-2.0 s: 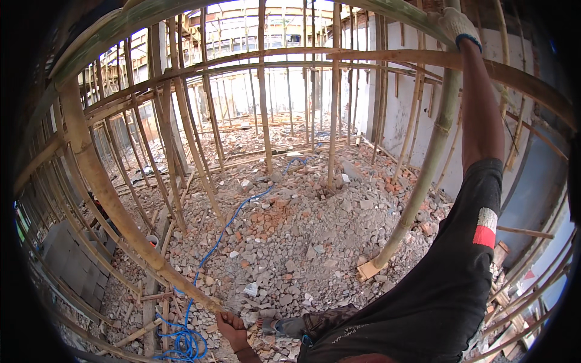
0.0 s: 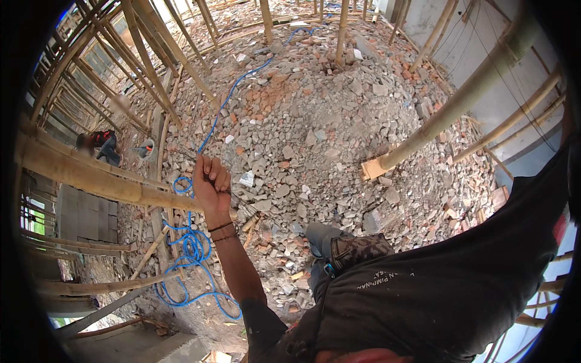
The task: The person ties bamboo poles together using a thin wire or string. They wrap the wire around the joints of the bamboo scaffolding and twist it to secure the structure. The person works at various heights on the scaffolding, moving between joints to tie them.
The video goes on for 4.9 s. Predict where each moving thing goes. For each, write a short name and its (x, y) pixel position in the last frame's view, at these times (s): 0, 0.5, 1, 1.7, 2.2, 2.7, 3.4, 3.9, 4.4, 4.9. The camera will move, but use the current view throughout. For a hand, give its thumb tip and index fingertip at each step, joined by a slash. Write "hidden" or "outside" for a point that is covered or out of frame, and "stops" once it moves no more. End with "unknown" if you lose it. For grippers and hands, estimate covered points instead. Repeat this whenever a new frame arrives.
bundle of thin dark tie wire: (197, 155) (218, 71) outside hidden hidden hidden (494, 7) (341, 73) (339, 106) (351, 144)
left hand: (196, 155)/(206, 172) (228, 70)/(240, 103) outside unknown

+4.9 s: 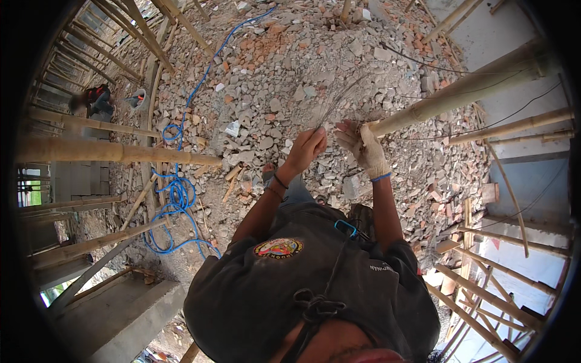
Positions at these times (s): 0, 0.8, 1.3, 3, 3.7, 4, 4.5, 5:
bundle of thin dark tie wire: (327, 113) (304, 125) (315, 138) (151, 173) hidden hidden hidden hidden
left hand: (321, 127)/(317, 147) (282, 152)/(282, 165) (261, 194)/(256, 200) (132, 184)/(133, 196) (149, 144)/(149, 150) (157, 139)/(158, 143) (165, 104)/(165, 111) (168, 89)/(169, 99)
right hand: (363, 127)/(348, 122) (338, 83)/(331, 85) (375, 63)/(371, 63) (419, 162)/(416, 159) (472, 254)/(469, 251) (466, 295)/(464, 292) (434, 358)/(433, 355) outside

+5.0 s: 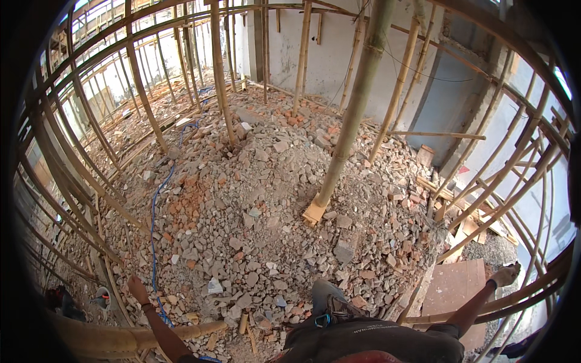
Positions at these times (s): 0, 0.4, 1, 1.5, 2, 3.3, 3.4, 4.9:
bundle of thin dark tie wire: hidden (180, 266) (223, 297) (222, 308) (224, 311) (220, 302) (220, 302) (176, 290)
left hand: (132, 273)/(138, 283) (179, 270)/(191, 278) (223, 305)/(236, 310) (220, 316)/(231, 309) (224, 318)/(232, 309) (215, 301)/(228, 297) (215, 301)/(227, 298) (167, 289)/(177, 292)
right hand: (515, 264)/(518, 261) (351, 236)/(342, 235) (235, 258)/(222, 266) (234, 275)/(224, 282) (231, 284)/(224, 287) (215, 280)/(216, 285) (216, 280)/(217, 285) (308, 232)/(309, 246)

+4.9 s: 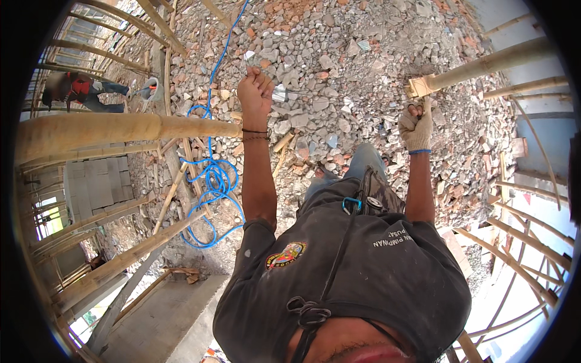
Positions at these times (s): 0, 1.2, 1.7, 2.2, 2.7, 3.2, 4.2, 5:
bundle of thin dark tie wire: (254, 71) (262, 65) (361, 108) (376, 120) (398, 129) (444, 154) (353, 62) (258, 84)
left hand: (244, 66)/(255, 72) (258, 61)/(264, 71) (357, 105)/(359, 115) (373, 119)/(368, 133) (394, 125)/(395, 138) (451, 143)/(452, 146) (357, 52)/(368, 60) (262, 84)/(273, 96)
right hand: (429, 100)/(422, 112) (474, 171)/(468, 182) (470, 182)/(464, 190) (475, 201)/(469, 204) (470, 182)/(460, 189) (442, 165)/(430, 174) (478, 209)/(475, 210) (490, 127)/(485, 131)

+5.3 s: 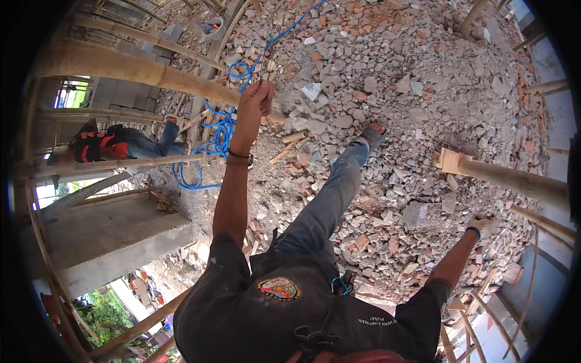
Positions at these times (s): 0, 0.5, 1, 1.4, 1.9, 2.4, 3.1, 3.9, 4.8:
bundle of thin dark tie wire: (265, 77) (306, 93) (322, 125) (333, 130) (383, 218) (451, 280) (458, 287) (453, 295) (426, 258)
left hand: (265, 81)/(269, 98) (302, 101)/(305, 116) (314, 134)/(317, 144) (326, 139)/(333, 147) (369, 219)/(368, 222) (376, 266)/(383, 264) (428, 311)/(444, 303) (422, 301)/(426, 302) (420, 263)/(419, 259)
right hand: (496, 218)/(490, 216) (498, 188)/(493, 188) (507, 187)/(500, 186) (487, 193)/(485, 196) (429, 199)/(415, 188) (446, 289)/(432, 281) (426, 297)/(409, 281) (417, 311)/(409, 296) (410, 273)/(407, 264)

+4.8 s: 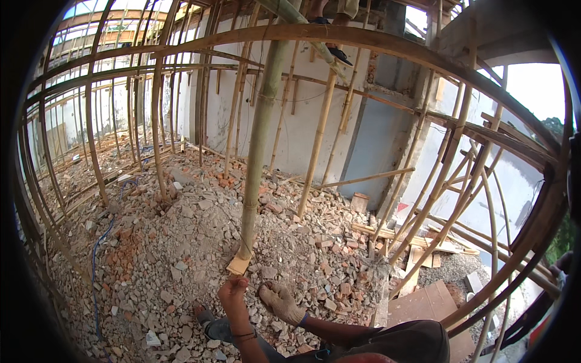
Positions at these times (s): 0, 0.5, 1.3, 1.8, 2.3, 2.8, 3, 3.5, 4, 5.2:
bundle of thin dark tie wire: (247, 277) (255, 281) (243, 258) (226, 274) (226, 276) (388, 294) (403, 310) (402, 318) (402, 322) (407, 320)
left hand: (244, 279)/(246, 281) (242, 283)/(248, 284) (202, 257)/(208, 261) (184, 250)/(191, 254) (212, 253)/(215, 260) (376, 300)/(371, 305) (395, 315)/(390, 320) (400, 322)/(397, 326) (403, 322)/(400, 327) (405, 324)/(402, 330)
right hand: (261, 289)/(258, 292) (255, 289)/(252, 292) (268, 299)/(261, 302) (270, 316)/(265, 320) (278, 324)/(268, 314) (394, 285)/(395, 279) (414, 302)/(412, 299) (406, 322)/(406, 316) (404, 324)/(400, 321) (411, 320)/(410, 318)

